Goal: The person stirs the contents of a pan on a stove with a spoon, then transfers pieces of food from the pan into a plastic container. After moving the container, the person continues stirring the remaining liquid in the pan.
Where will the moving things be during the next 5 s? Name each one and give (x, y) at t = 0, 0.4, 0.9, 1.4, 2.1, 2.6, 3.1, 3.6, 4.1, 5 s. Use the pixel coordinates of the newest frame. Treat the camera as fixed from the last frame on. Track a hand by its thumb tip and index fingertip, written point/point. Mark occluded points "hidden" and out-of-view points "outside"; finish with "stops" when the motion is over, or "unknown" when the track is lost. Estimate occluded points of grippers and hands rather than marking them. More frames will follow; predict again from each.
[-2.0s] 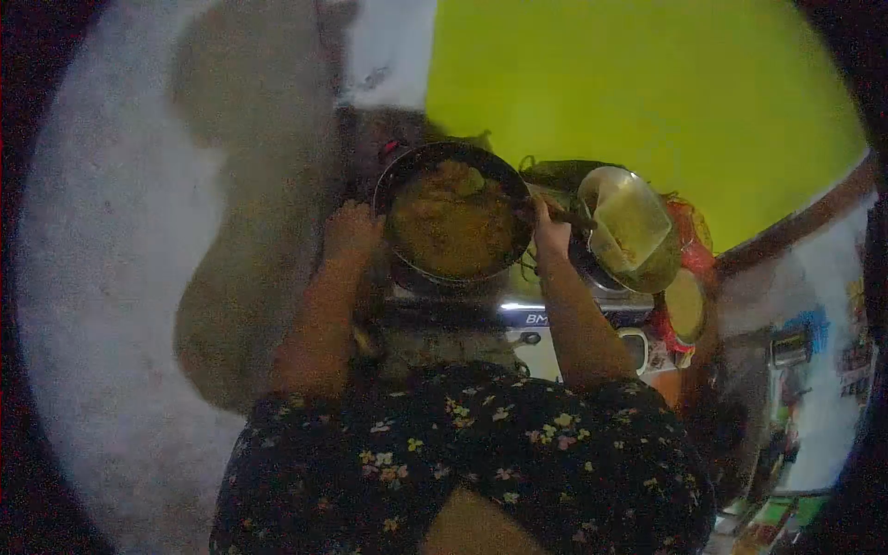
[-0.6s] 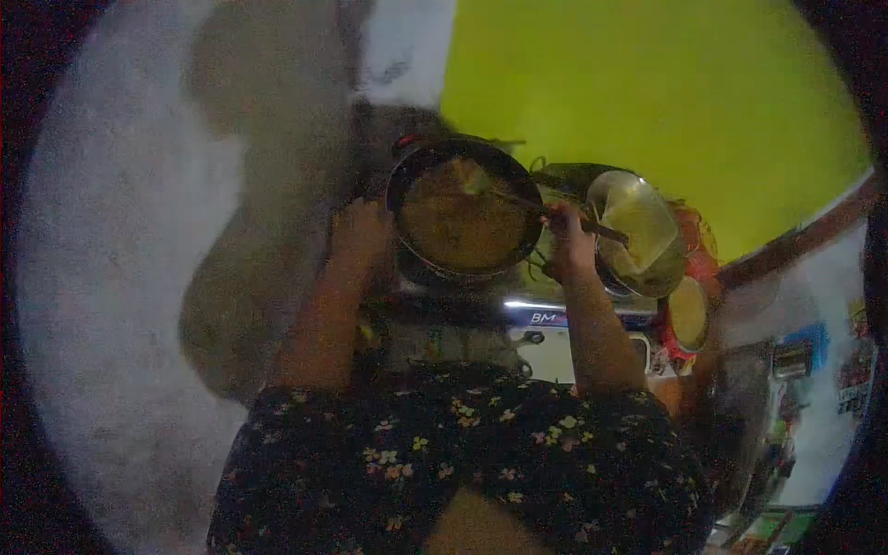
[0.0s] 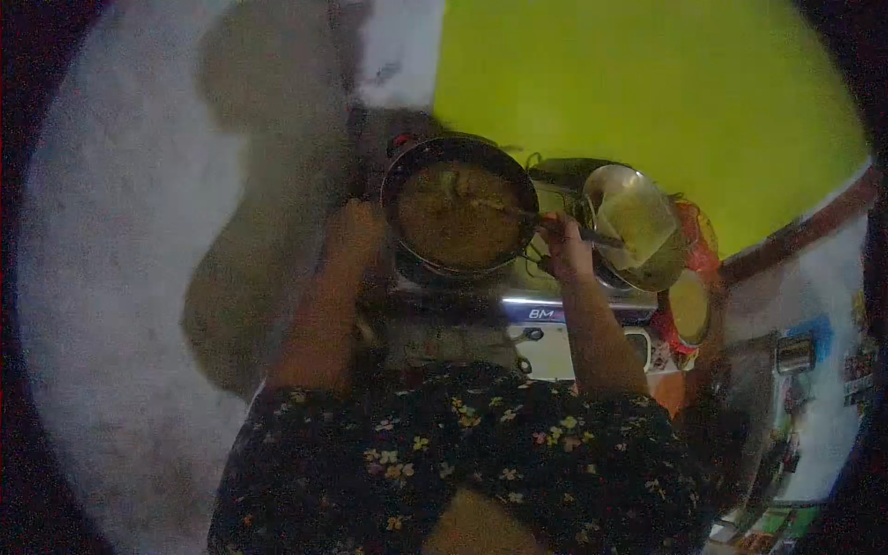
long metal spoon with dark handle: (531, 216) (559, 209) (546, 200) (536, 191) (519, 174) (519, 191) (535, 206) (569, 224) (577, 230) (630, 236)
small curried chicken piece: hidden hidden hidden hidden hidden (460, 180) (458, 185) (514, 189) (520, 190) (564, 189)
left hand: (381, 218)/(369, 217) (378, 218)/(365, 213) (380, 213)/(361, 211) (377, 215)/(361, 213) (373, 214)/(360, 217) (375, 218)/(363, 216) (381, 213)/(367, 213) (379, 215)/(365, 219) (382, 218)/(364, 214) (396, 207)/(380, 203)
right hand: (566, 215)/(553, 216) (582, 210)/(572, 213) (547, 199)/(545, 192) (537, 195)/(539, 193) (527, 166)/(523, 178) (545, 180)/(542, 180) (567, 198)/(558, 197) (601, 220)/(594, 221) (609, 225)/(597, 225) (652, 233)/(645, 227)

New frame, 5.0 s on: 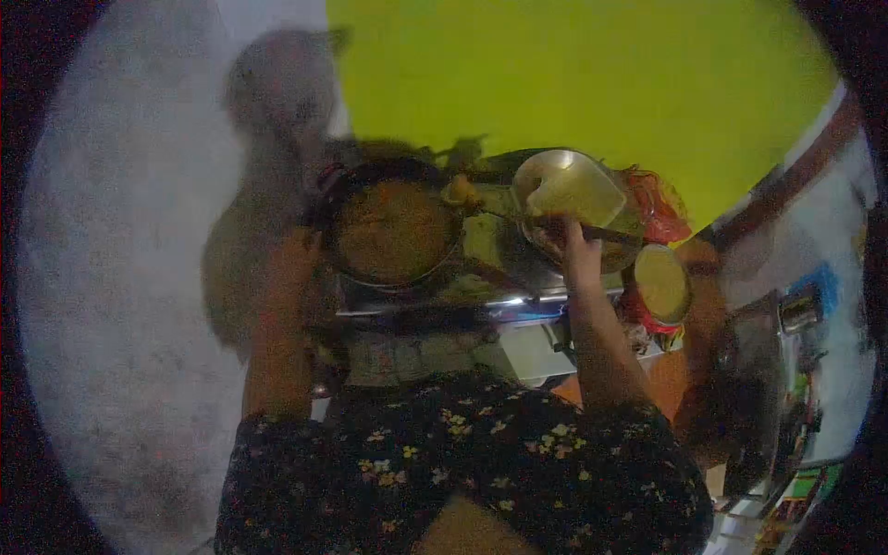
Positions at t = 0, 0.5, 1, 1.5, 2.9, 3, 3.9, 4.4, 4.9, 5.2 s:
long metal spoon with dark handle: (542, 222) (636, 227) (624, 226) (637, 226) (638, 218) (646, 217) (453, 208) (469, 215) (480, 227) (457, 230)
small curried chicken piece: (459, 190) (573, 183) hidden hidden hidden hidden hidden hidden hidden hidden
left hand: (317, 237)/(308, 236) (456, 242)/(450, 228) (508, 241)/(498, 228) (503, 243)/(494, 232) (500, 248)/(490, 236) (496, 246)/(485, 237) (316, 274)/(302, 260) (303, 235)/(286, 226) (320, 237)/(308, 239) (319, 237)/(308, 239)
right hand: (565, 215)/(561, 209) (654, 224)/(649, 222) (626, 235)/(628, 221) (648, 223)/(641, 224) (646, 216)/(642, 215) (658, 211)/(652, 212) (457, 226)/(448, 216) (467, 204)/(466, 212) (488, 218)/(485, 221) (463, 235)/(466, 232)

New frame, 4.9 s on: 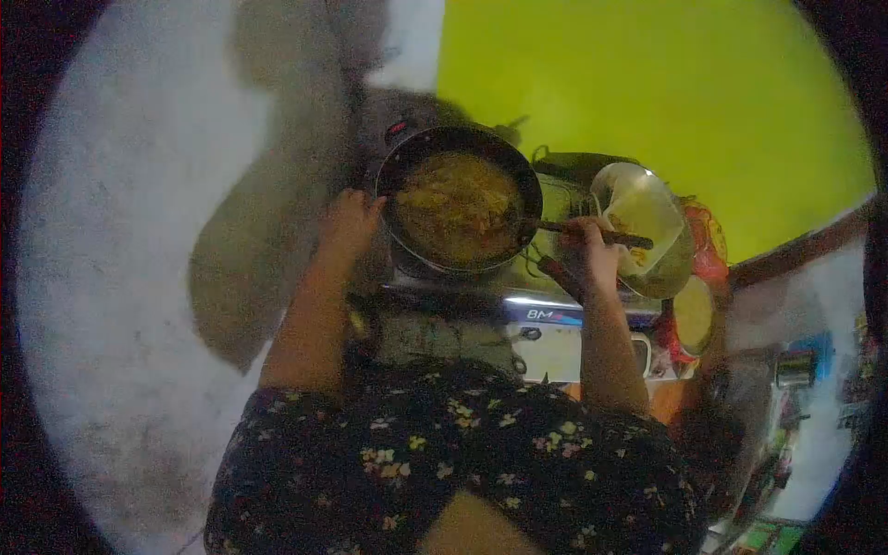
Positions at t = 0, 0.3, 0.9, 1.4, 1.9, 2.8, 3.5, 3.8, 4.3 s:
long metal spoon with dark handle: (568, 229) (540, 226) (546, 211) (547, 223) (549, 235) (561, 226) stops
right hand: (580, 223)/(573, 225) (547, 233)/(548, 230) (553, 226)/(550, 213) (558, 241)/(555, 228) (555, 243)/(554, 235) (571, 229)/(571, 225) (573, 224)/(567, 225) (575, 215)/(563, 218) (584, 213)/(575, 217)

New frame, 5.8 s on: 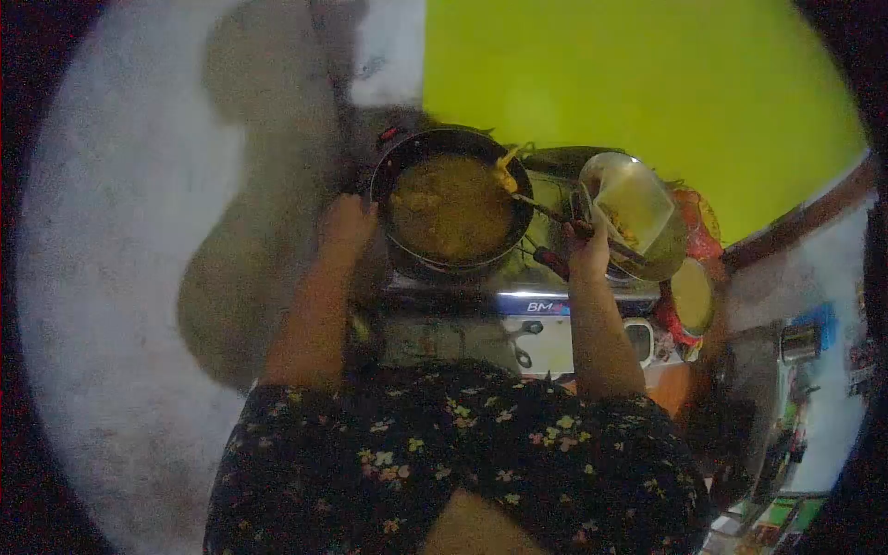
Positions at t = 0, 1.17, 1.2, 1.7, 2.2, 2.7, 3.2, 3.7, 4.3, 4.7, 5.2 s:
long metal spoon with dark handle: (566, 221) (567, 221) (567, 221) (567, 220) (577, 225) (657, 231) (713, 245) (709, 239) (712, 231) (639, 206) (549, 183)
curried chicken wing: (506, 172) (505, 171) (506, 172) (502, 174) (504, 187) (584, 182) (663, 202) hidden hidden hidden hidden
left hand: (372, 205)/(355, 205) (370, 208)/(353, 208) (370, 209)/(353, 209) (368, 209)/(351, 208) (366, 207)/(346, 199) (418, 186)/(405, 176) (563, 211)/(559, 190) (593, 220)/(589, 203) (589, 223)/(579, 205) (518, 233)/(504, 201) (397, 236)/(376, 204)
right hand: (601, 217)/(587, 214) (603, 218)/(587, 214) (603, 218)/(588, 213) (599, 217)/(588, 216) (608, 217)/(597, 215) (687, 229)/(676, 225) (725, 239)/(719, 235) (711, 241)/(714, 236) (728, 227)/(713, 226) (655, 206)/(648, 201) (553, 186)/(544, 175)

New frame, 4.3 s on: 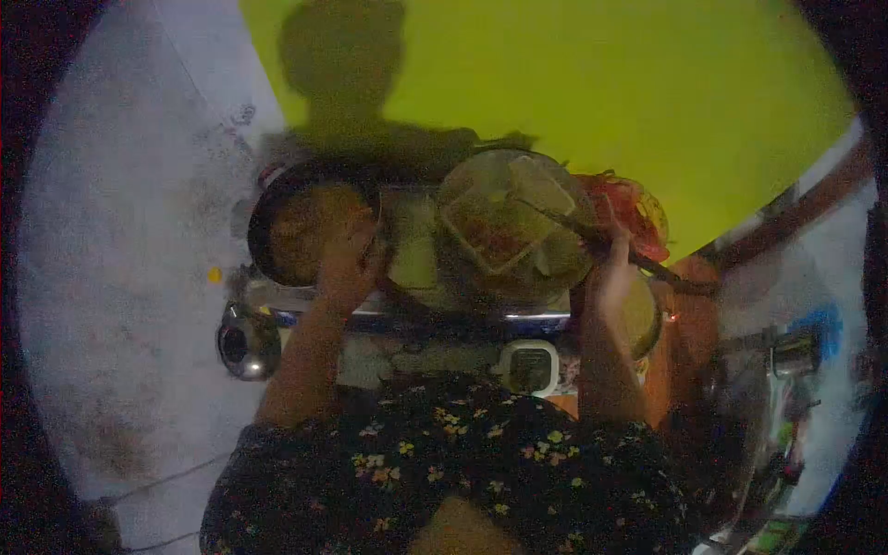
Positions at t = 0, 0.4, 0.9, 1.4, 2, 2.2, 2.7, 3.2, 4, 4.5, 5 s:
long metal spoon with dark handle: (594, 234) (460, 216) (340, 211) (360, 221) (362, 219) (338, 217) (310, 213) (335, 204) (289, 201) (338, 185) (369, 213)
left hand: (382, 246)/(374, 227) (319, 262)/(305, 234) (239, 270)/(223, 246) (228, 238)/(213, 227) (238, 235)/(233, 235) (243, 236)/(234, 233) (244, 235)/(237, 232) (238, 237)/(236, 237) stops
right hand: (619, 227)/(599, 228) (479, 213)/(479, 208) (337, 213)/(342, 202) (355, 214)/(361, 220) (367, 216)/(372, 223) (338, 216)/(344, 219) (317, 224)/(316, 223) (329, 208)/(332, 209) (292, 211)/(286, 200) (340, 190)/(341, 184) (385, 199)/(390, 202)

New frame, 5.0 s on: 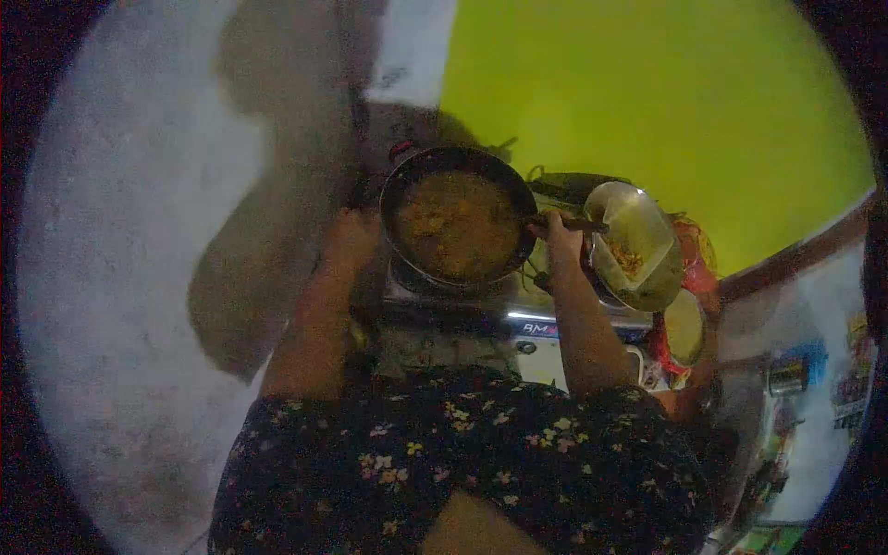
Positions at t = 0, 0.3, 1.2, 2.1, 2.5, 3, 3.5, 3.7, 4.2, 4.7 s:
long metal spoon with dark handle: (529, 219) (542, 224) (531, 218) (560, 230) (559, 228) (556, 225) (558, 231) (569, 236) (624, 245) (694, 268)
curried chicken chunk: hidden (463, 201) (442, 181) (501, 178) (501, 178) (495, 182) (479, 185) (487, 185) (552, 183) (642, 203)
left hand: (374, 217)/(356, 219) (374, 219)/(355, 218) (384, 220)/(369, 216) (387, 223)/(367, 214) (380, 216)/(361, 214) (383, 217)/(359, 211) (378, 220)/(358, 211) (374, 220)/(355, 214) (383, 217)/(357, 215) (508, 214)/(486, 188)
right hand: (551, 210)/(551, 213) (566, 217)/(559, 220) (564, 212)/(552, 215) (589, 231)/(580, 232) (590, 227)/(578, 227) (583, 226)/(574, 224) (581, 230)/(571, 228) (592, 236)/(583, 234) (651, 246)/(640, 241) (716, 271)/(703, 266)

